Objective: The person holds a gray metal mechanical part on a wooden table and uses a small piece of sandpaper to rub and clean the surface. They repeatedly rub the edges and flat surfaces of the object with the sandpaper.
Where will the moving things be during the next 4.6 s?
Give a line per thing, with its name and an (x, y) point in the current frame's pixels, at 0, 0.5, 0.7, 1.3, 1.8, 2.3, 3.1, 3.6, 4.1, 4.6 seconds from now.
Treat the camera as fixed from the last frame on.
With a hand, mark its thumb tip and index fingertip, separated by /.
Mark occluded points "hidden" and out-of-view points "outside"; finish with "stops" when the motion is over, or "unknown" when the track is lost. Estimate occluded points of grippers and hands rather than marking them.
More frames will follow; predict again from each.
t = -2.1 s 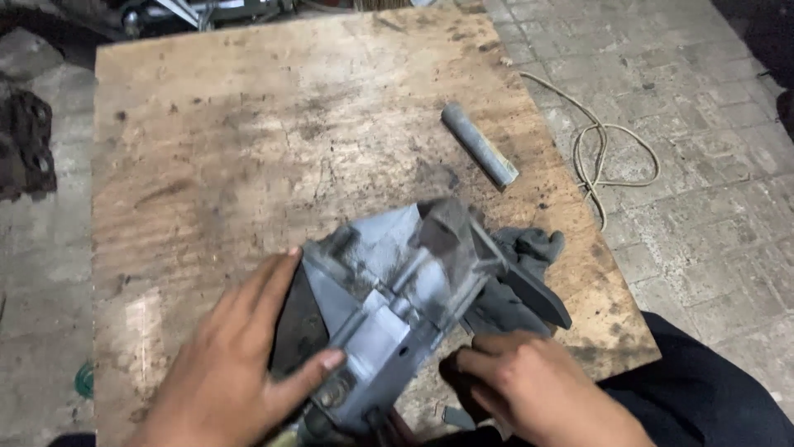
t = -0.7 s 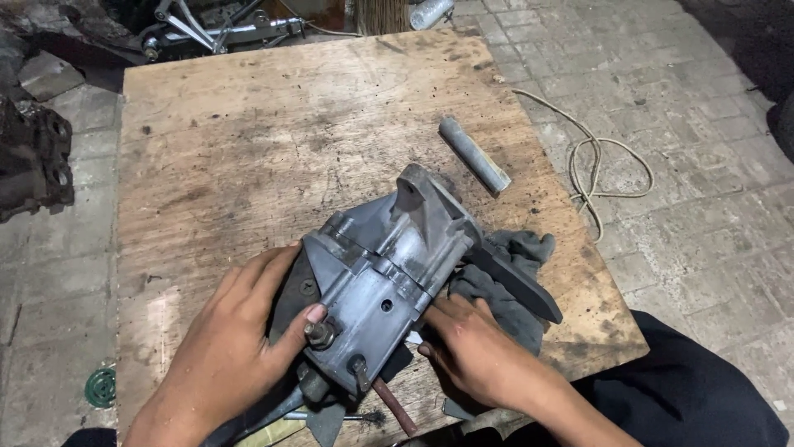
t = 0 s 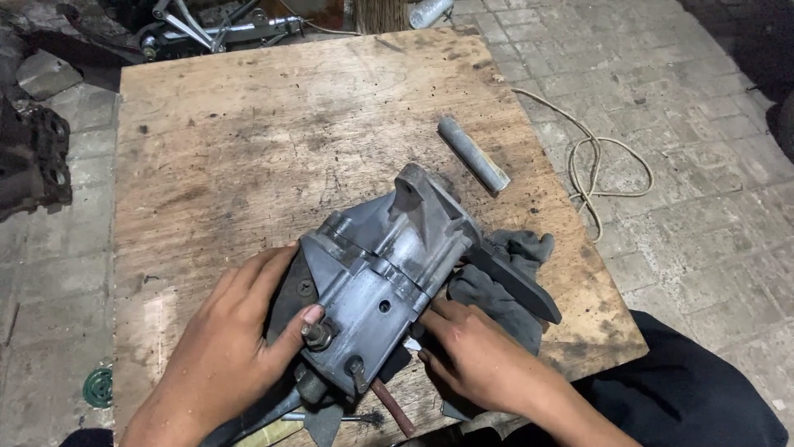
thin gray scraping strip: (426, 364) (428, 369) (431, 368) (465, 359) (442, 368) (447, 377) (434, 405) stops
right hand: (424, 354)/(418, 330) (423, 367)/(414, 343) (430, 369)/(425, 358) (459, 396)/(449, 385) (458, 412)/(451, 405) (445, 409)/(436, 396) (431, 399)/(428, 375) (428, 401)/(427, 379) (427, 400)/(429, 387) (429, 400)/(429, 387)

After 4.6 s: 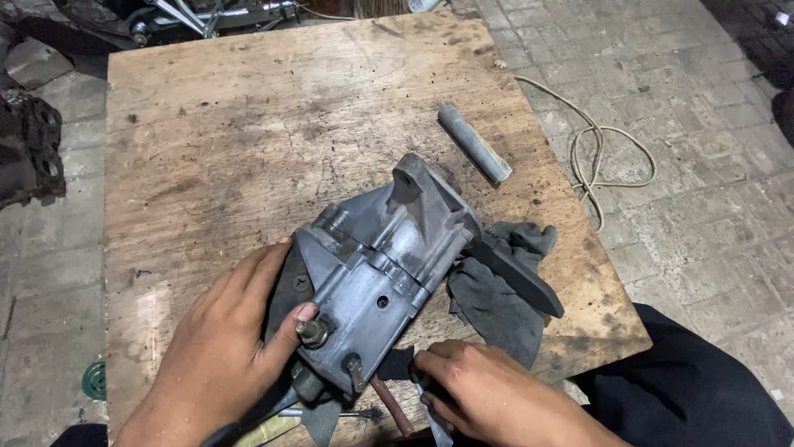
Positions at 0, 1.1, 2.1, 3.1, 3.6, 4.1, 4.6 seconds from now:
thin gray scraping strip: (432, 411) (428, 403) (422, 407) (472, 296) (462, 287) (458, 290) (452, 299)
right hand: (428, 395)/(428, 382) (429, 372)/(430, 366) (446, 421)/(430, 397) (480, 294)/(472, 279) (461, 295)/(456, 274) (460, 304)/(448, 281) (452, 313)/(445, 289)

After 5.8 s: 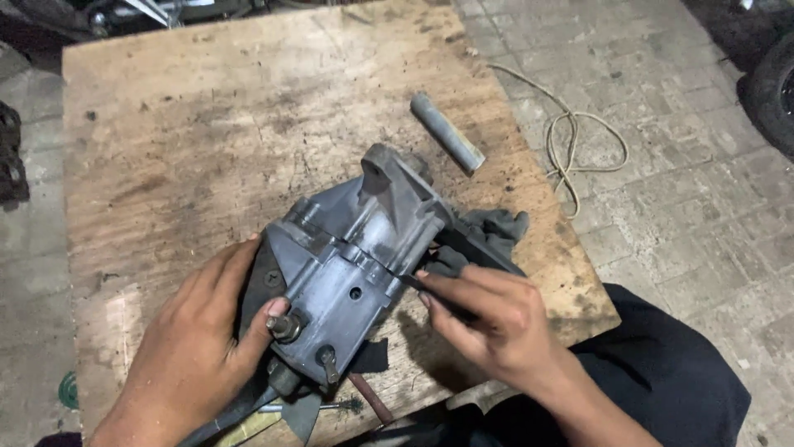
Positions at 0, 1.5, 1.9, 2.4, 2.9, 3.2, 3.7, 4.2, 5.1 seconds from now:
thin gray scraping strip: (424, 288) (425, 258) (410, 248) (407, 244) (409, 239) (403, 246) (407, 244) (410, 247) (416, 306)
right hand: (423, 304)/(420, 276) (438, 272)/(431, 250) (419, 262)/(410, 246) (417, 253)/(410, 237) (420, 251)/(410, 234) (414, 255)/(404, 243) (414, 256)/(410, 237) (420, 259)/(414, 239) (447, 322)/(406, 288)

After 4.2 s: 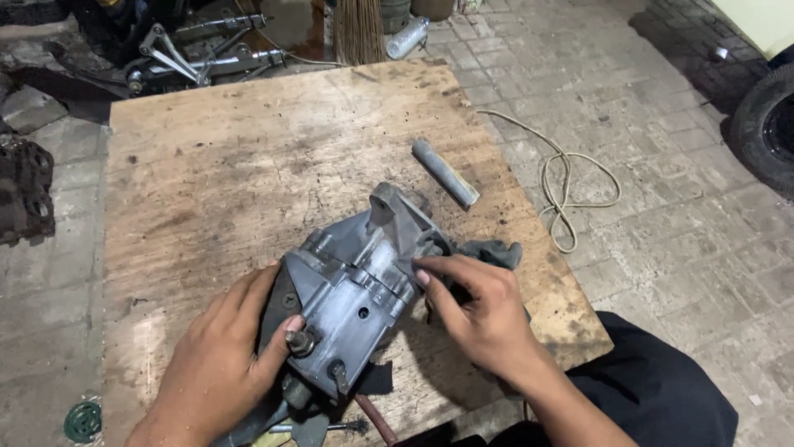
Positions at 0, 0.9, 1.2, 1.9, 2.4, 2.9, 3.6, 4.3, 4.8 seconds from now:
thin gray scraping strip: (412, 271) (416, 320) (408, 283) (365, 232) (357, 221) (358, 211) (359, 211) (366, 224) (366, 216)
right hand: (420, 281)/(415, 264) (444, 333)/(408, 305) (417, 287)/(404, 279) (370, 248)/(385, 261) (361, 236)/(368, 239) (358, 230)/(359, 234) (362, 229)/(361, 226) stops

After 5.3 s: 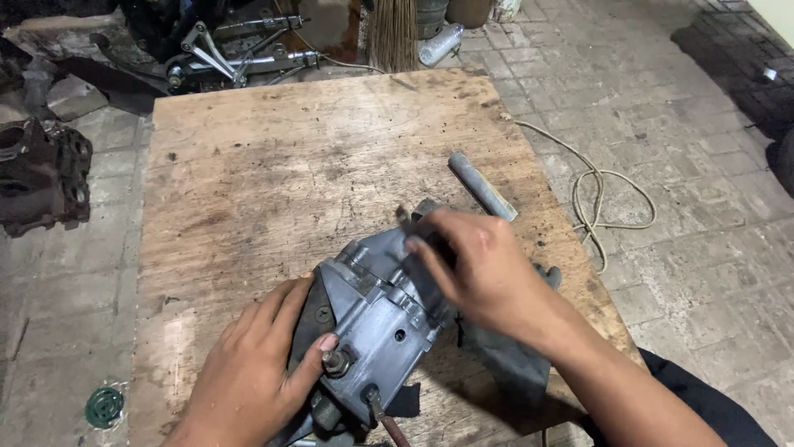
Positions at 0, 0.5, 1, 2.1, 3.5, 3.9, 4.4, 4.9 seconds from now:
thin gray scraping strip: (411, 233) (420, 248) (414, 265) (430, 261) (416, 275) stops
right hand: (412, 243)/(409, 241) (415, 249)/(427, 250) (412, 269)/(412, 261) (427, 262)/(431, 265) (415, 281)/(417, 267) (417, 279)/(418, 267) (421, 273)/(421, 263) (416, 279)/(418, 270)

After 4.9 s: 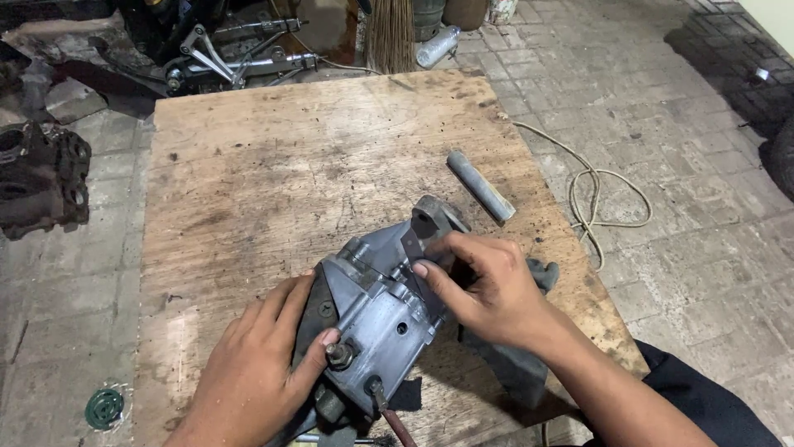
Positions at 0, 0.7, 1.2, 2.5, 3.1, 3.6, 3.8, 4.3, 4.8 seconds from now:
thin gray scraping strip: (421, 267) (414, 266) (409, 269) (404, 272) (407, 281) (425, 285) (428, 283) (429, 281) (437, 281)
right hand: (417, 272)/(419, 263) (413, 280)/(417, 275) (409, 277)/(420, 280) (407, 284)/(414, 277) (418, 299)/(426, 291) (439, 299)/(425, 278) (437, 303)/(429, 270) (437, 299)/(429, 270) (448, 289)/(435, 269)

